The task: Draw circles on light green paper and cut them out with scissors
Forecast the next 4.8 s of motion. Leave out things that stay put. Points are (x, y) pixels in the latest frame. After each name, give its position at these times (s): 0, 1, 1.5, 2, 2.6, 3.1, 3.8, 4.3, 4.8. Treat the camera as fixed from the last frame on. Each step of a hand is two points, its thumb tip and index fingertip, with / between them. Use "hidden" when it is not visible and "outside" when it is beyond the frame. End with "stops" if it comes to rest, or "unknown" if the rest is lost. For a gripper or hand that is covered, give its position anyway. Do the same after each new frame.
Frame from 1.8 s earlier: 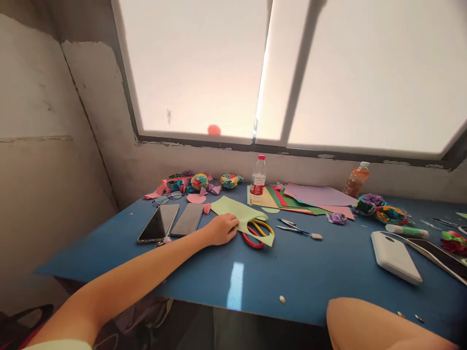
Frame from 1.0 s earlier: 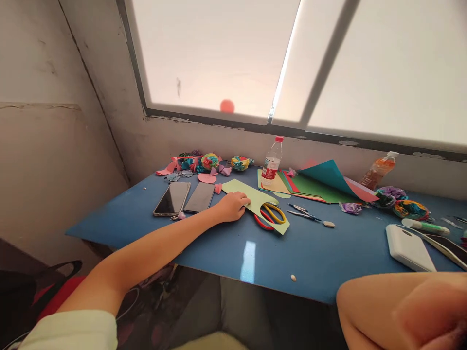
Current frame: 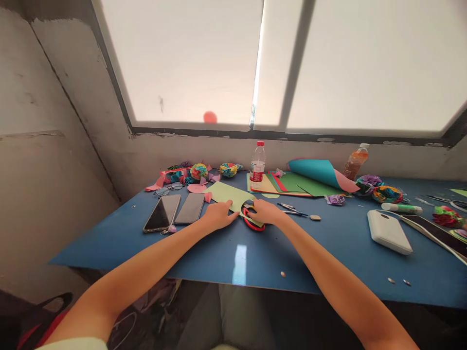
light green paper sheet: (232, 196) (231, 194) (244, 195) (230, 195) (231, 192) (229, 192) (230, 188) (221, 171) (230, 186)
scissors with red and yellow handles: (250, 216) (262, 194) (265, 190) (266, 188) (266, 186) (266, 190) (277, 187) (253, 193) (254, 198)
left hand: (238, 212)/(231, 206) (234, 211)/(239, 211) (239, 210)/(239, 217) (234, 209)/(236, 211) (234, 207)/(238, 206) (236, 207)/(238, 208) (232, 197)/(235, 205) (220, 183)/(225, 176) (220, 191)/(222, 188)
right hand: (249, 215)/(253, 211) (265, 196)/(265, 191) (269, 194)/(268, 193) (269, 193)/(269, 193) (269, 193)/(269, 193) (269, 193)/(270, 195) (263, 181)/(269, 184) (249, 191)/(243, 197) (242, 197)/(245, 202)

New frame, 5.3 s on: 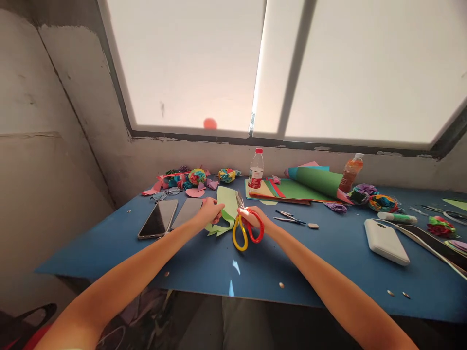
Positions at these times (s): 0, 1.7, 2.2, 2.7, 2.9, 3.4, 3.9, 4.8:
light green paper sheet: (227, 203) (208, 178) (216, 186) (210, 176) (199, 172) (204, 174) (210, 178) (213, 184)
scissors with red and yellow handles: (244, 218) (246, 211) (240, 211) (245, 209) (244, 207) (235, 213) stops
left hand: (227, 206)/(220, 205) (219, 187)/(218, 187) (219, 190)/(216, 194) (219, 186)/(219, 187) (209, 180)/(209, 183) (209, 180)/(208, 183) (212, 183)/(210, 190) (228, 200)/(226, 211)
right hand: (236, 209)/(245, 222) (235, 212)/(249, 213) (233, 213)/(245, 214) (237, 205)/(246, 215) (239, 204)/(240, 215) (234, 214)/(224, 219) (237, 212)/(225, 223) (235, 209)/(233, 225)

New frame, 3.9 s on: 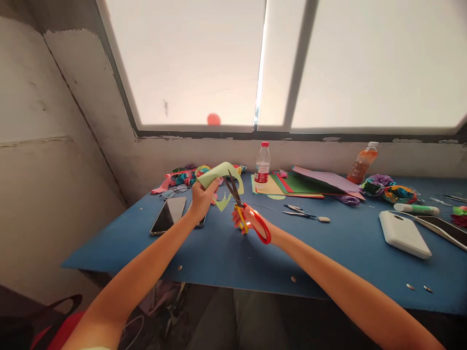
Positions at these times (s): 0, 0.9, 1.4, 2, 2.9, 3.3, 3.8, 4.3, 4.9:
light green paper sheet: (217, 174) (220, 179) (214, 170) (201, 171) (201, 170) (201, 174) (203, 174) stops
left hand: (219, 179)/(218, 185) (236, 195)/(234, 205) (228, 184)/(232, 198) (234, 189)/(231, 194) (235, 190)/(233, 191) (235, 191)/(233, 190) (238, 192)/(236, 194) stops
right hand: (246, 206)/(233, 218) (244, 203)/(242, 220) (243, 204)/(243, 221) (242, 203)/(239, 220) (249, 201)/(233, 218) (248, 200)/(237, 221) (253, 202)/(236, 228) (255, 203)/(234, 227) (254, 200)/(242, 226)

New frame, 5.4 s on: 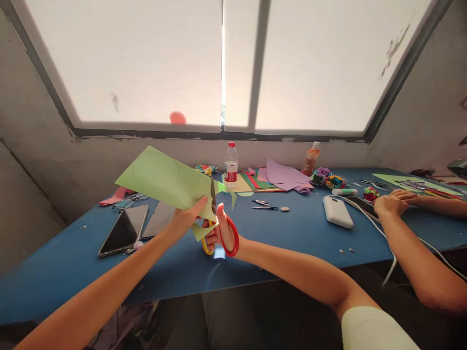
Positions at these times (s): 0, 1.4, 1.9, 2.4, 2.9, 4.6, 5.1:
light green paper sheet: (168, 181) (171, 182) (170, 180) (171, 178) (165, 169) (183, 163) (184, 164)
scissors with red and yellow handles: (216, 218) (216, 217) (216, 214) (213, 215) (212, 213) hidden (215, 201)
left hand: (207, 197)/(204, 203) (206, 197)/(206, 202) (206, 196)/(204, 203) (205, 197)/(202, 200) (196, 191)/(195, 188) (206, 197)/(201, 211) (206, 197)/(206, 205)
right hand: (223, 199)/(206, 225) (221, 202)/(209, 228) (218, 203)/(208, 227) (215, 204)/(209, 228) (206, 207)/(207, 225) unknown

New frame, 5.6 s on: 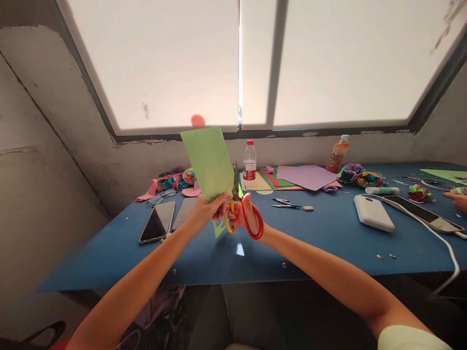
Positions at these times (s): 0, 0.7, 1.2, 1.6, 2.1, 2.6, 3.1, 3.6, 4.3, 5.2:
light green paper sheet: (209, 162) (211, 164) (212, 164) (213, 164) (212, 165) (213, 170) (220, 169) (216, 171) (210, 174) (221, 176)
scissors with red and yellow handles: (238, 198) (239, 198) (239, 199) (239, 198) (239, 198) (240, 195) (241, 193) (241, 194) (228, 205) (237, 205)
left hand: (230, 194)/(227, 204) (230, 194)/(229, 204) (228, 194)/(227, 202) (226, 195)/(223, 202) (221, 193)/(218, 201) (214, 190)/(206, 200) (210, 187)/(204, 179) unknown
right hand: (242, 189)/(227, 210) (247, 191)/(230, 211) (239, 191)/(231, 211) (238, 193)/(233, 212) (234, 193)/(235, 211) (234, 192)/(238, 208) (237, 191)/(239, 205) (236, 192)/(238, 207) (231, 206)/(218, 220) (244, 196)/(231, 223)

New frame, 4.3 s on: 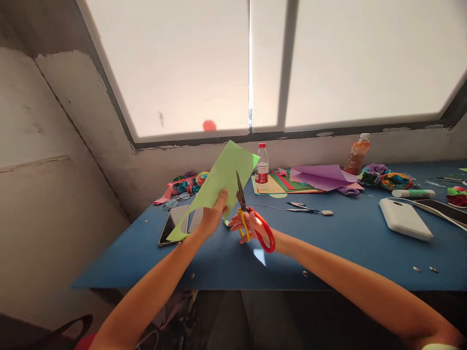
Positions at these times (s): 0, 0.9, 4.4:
light green paper sheet: (225, 178) (235, 180) (232, 180)
left hand: (227, 190)/(222, 190) (245, 190)/(242, 191) (245, 191)/(244, 202)
right hand: (247, 211)/(234, 225) (261, 201)/(247, 228) (249, 208)/(248, 225)

